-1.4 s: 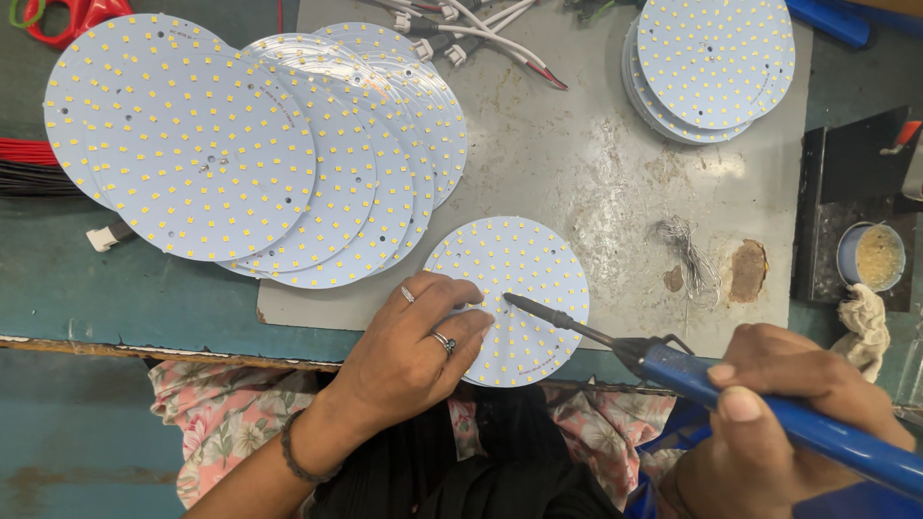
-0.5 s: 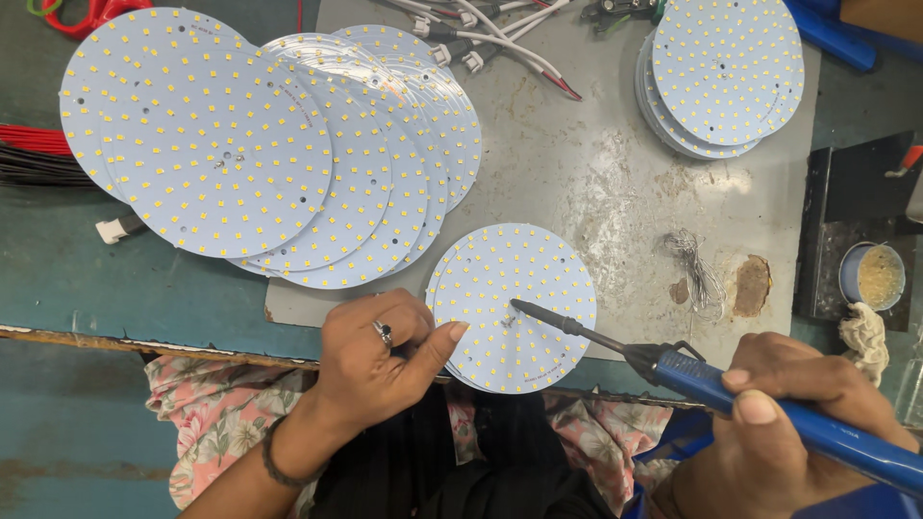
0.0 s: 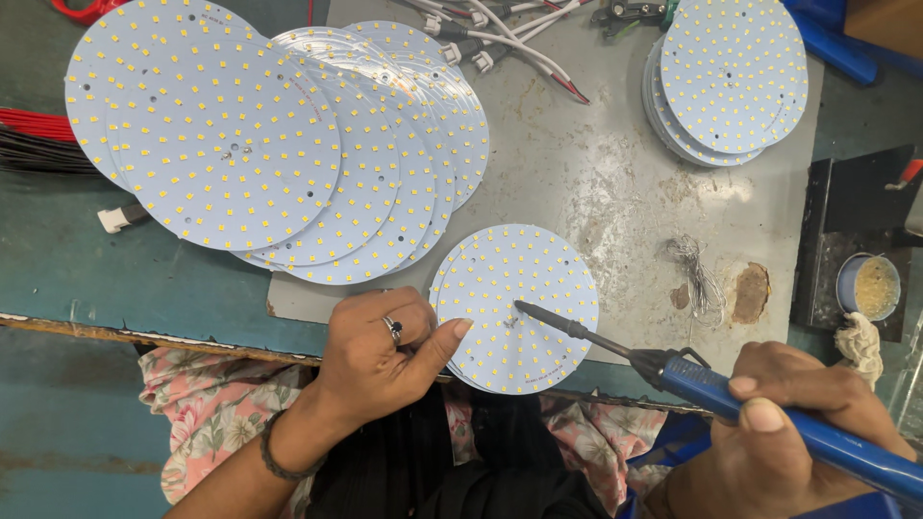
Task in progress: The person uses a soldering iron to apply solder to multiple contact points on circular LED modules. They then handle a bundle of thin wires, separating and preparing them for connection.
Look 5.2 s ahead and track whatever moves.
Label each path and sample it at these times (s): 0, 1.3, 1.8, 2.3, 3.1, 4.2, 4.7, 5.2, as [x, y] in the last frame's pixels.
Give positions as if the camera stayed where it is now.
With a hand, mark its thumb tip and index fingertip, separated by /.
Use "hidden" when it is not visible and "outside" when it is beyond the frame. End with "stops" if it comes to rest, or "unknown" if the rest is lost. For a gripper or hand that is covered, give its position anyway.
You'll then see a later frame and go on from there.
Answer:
blue soldering iron: [702, 385] [735, 344] [728, 330] [732, 321] [740, 309] [747, 316] [779, 359] [761, 380]
round white LED board: [518, 310] [504, 311] [500, 312] [494, 311] [497, 309] [498, 311] [497, 312] [514, 300]
left hand: [465, 326]/[410, 351] [455, 327]/[403, 350] [445, 323]/[402, 349] [445, 322]/[405, 346] [445, 318]/[408, 341] [447, 320]/[409, 343] [446, 321]/[408, 343] [489, 334]/[480, 315]
right hand: [771, 383]/[778, 401] [820, 343]/[797, 362] [812, 327]/[795, 344] [818, 322]/[803, 340] [839, 322]/[815, 321] [834, 323]/[810, 323] [889, 381]/[855, 391] [855, 403]/[831, 404]

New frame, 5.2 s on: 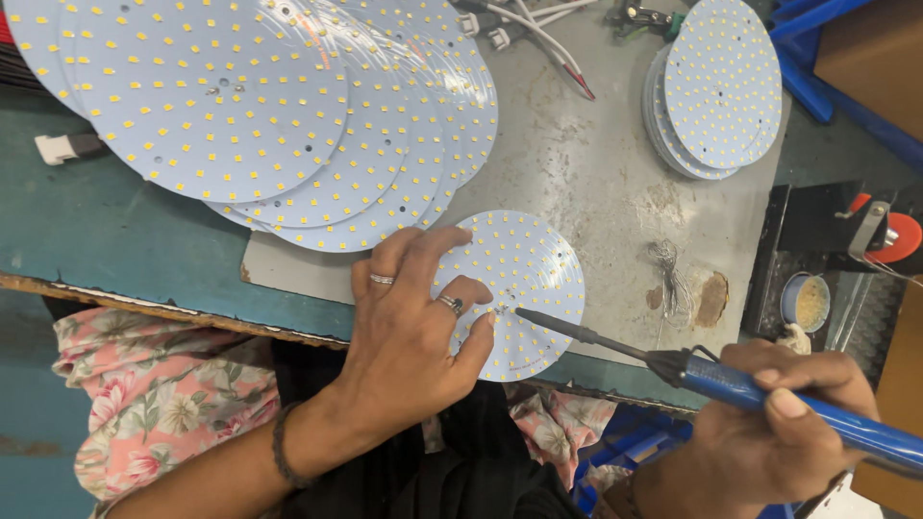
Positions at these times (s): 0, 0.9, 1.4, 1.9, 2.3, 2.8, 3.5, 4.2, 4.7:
blue soldering iron: [718, 382] [702, 368] [705, 371] [704, 372] [716, 382] [735, 399] [827, 434] [816, 450] [821, 449]
round white LED board: [509, 293] [511, 292] [509, 291] [511, 291] [514, 292] [518, 292] [515, 263] [523, 272] [552, 310]
left hand: [485, 326]/[477, 305] [492, 321]/[494, 290] [490, 322]/[492, 289] [485, 316]/[490, 284] [483, 309]/[483, 286] [484, 313]/[485, 295] [637, 320]/[637, 316] [514, 382]/[545, 364] [559, 436]/[586, 394]
right hand: [798, 404]/[773, 404] [775, 387]/[761, 386] [788, 386]/[775, 385] [777, 392]/[759, 390] [806, 404]/[794, 394] [813, 432]/[788, 427] [878, 516]/[835, 468] [867, 516]/[839, 469] [873, 514]/[843, 471]

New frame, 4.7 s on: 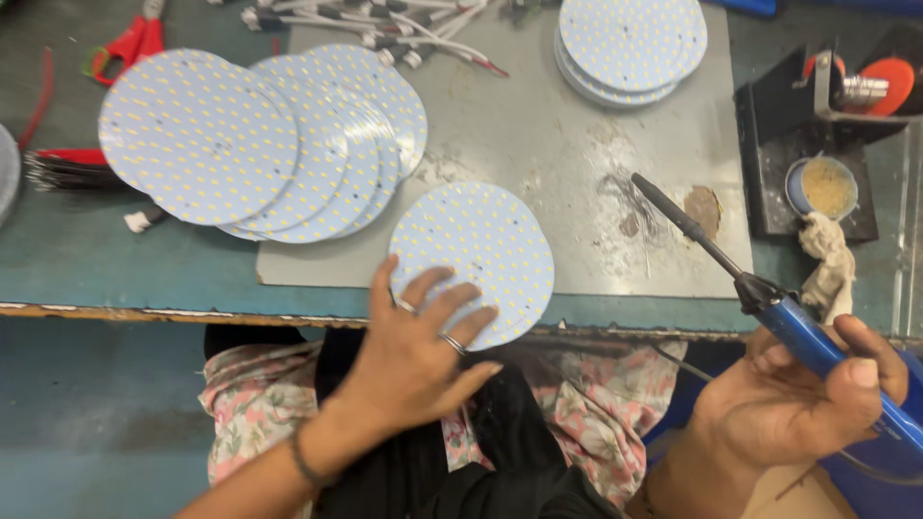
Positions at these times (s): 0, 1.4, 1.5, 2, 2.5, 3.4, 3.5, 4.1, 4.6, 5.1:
blue soldering iron: [790, 324] [741, 341] [739, 336] [731, 333] [730, 331] [640, 286] [642, 286] [638, 278] [676, 272] [745, 258]
round white LED board: [475, 268] [229, 182] stops
round white LED board: hidden [450, 261] [450, 261] [439, 270] [428, 265] [417, 265] stops
left hand: [491, 364]/[492, 316] [454, 310]/[453, 265] [443, 324]/[438, 266] [427, 353]/[406, 263] [423, 345]/[399, 260] [406, 341]/[392, 309] [405, 341]/[391, 310] [406, 340]/[394, 312] stops
right hand: [863, 373]/[829, 342] [805, 363]/[793, 357] [801, 358]/[792, 352] [787, 345]/[775, 342] [799, 334]/[769, 342] [695, 277]/[696, 284] [699, 278]/[702, 282] [691, 275]/[700, 278] [733, 266]/[732, 279] [811, 242]/[817, 251]

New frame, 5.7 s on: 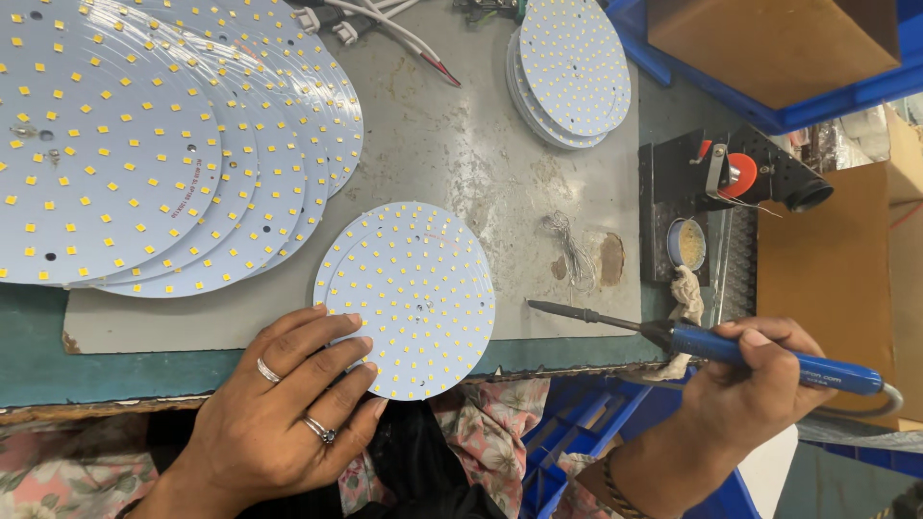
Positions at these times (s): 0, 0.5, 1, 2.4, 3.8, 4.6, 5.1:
blue soldering iron: [699, 342] [711, 354] [656, 338] [646, 354] [702, 362] [690, 350] [689, 343]
left hand: [380, 399]/[366, 370] [383, 399]/[368, 372] [386, 414]/[371, 383] [386, 418]/[367, 388] [383, 407]/[370, 378] [389, 403]/[375, 375] [384, 418]/[367, 389]
right hand: [765, 342]/[756, 353] [781, 356]/[759, 368] [730, 338]/[708, 348] [727, 360]/[720, 354] [766, 374]/[744, 372] [748, 343]/[729, 347] [744, 321]/[714, 336]

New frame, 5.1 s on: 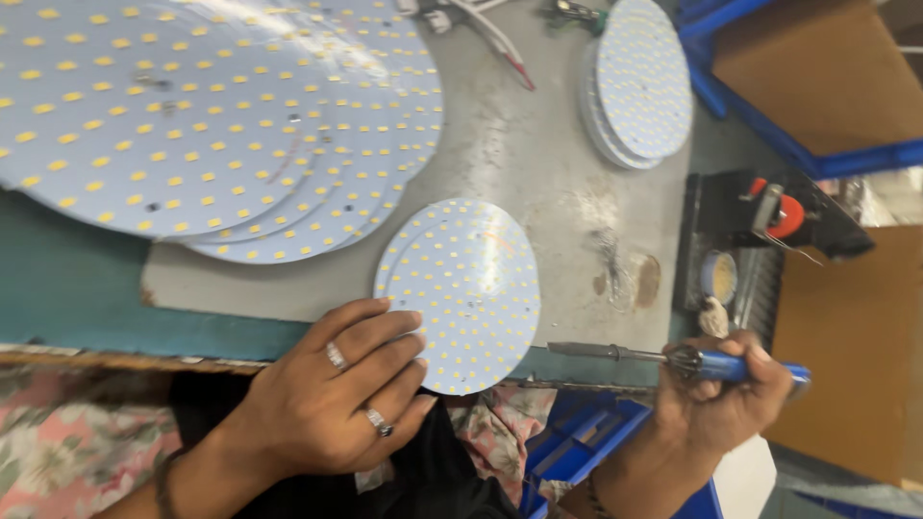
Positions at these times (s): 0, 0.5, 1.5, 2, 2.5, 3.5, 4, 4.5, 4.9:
blue soldering iron: [710, 365] [684, 360] [698, 355] [707, 367] [745, 405] [729, 391] stops
right hand: [767, 351]/[737, 362] [761, 363]/[725, 373] [777, 359]/[750, 366] [794, 379]/[776, 378] [826, 417]/[803, 424] [802, 398]/[784, 404] [810, 397]/[782, 402] [806, 396]/[782, 399] [800, 397]/[777, 401]

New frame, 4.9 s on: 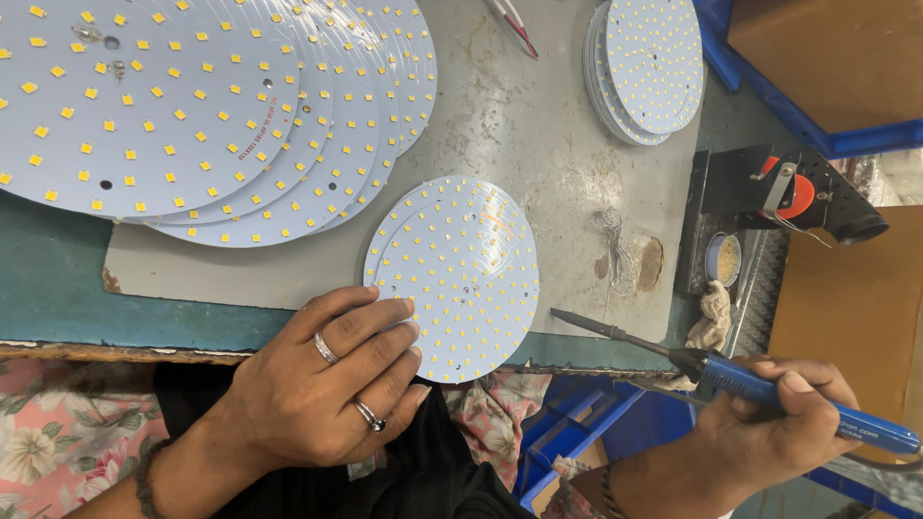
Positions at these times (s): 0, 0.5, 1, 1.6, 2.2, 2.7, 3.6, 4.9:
blue soldering iron: [730, 376] [717, 395] [695, 438] [682, 437] [708, 433] [671, 405] [670, 403] [687, 404]
round white LED board: [459, 284] [457, 288] [458, 290] [456, 288] [454, 291] [458, 302] [460, 300] [463, 340]
left hand: [424, 386]/[409, 353] [422, 390]/[409, 358] [422, 391]/[409, 359] [421, 388]/[406, 357] [418, 393]/[404, 361] [420, 402]/[406, 373] [418, 400]/[402, 377] [426, 445]/[442, 434]
right hand: [805, 386]/[780, 389] [795, 415]/[782, 418] [774, 470]/[787, 483] [752, 462]/[729, 459] [793, 465]/[759, 455] [755, 432]/[734, 425] [742, 429]/[725, 430] [734, 414]/[705, 409]

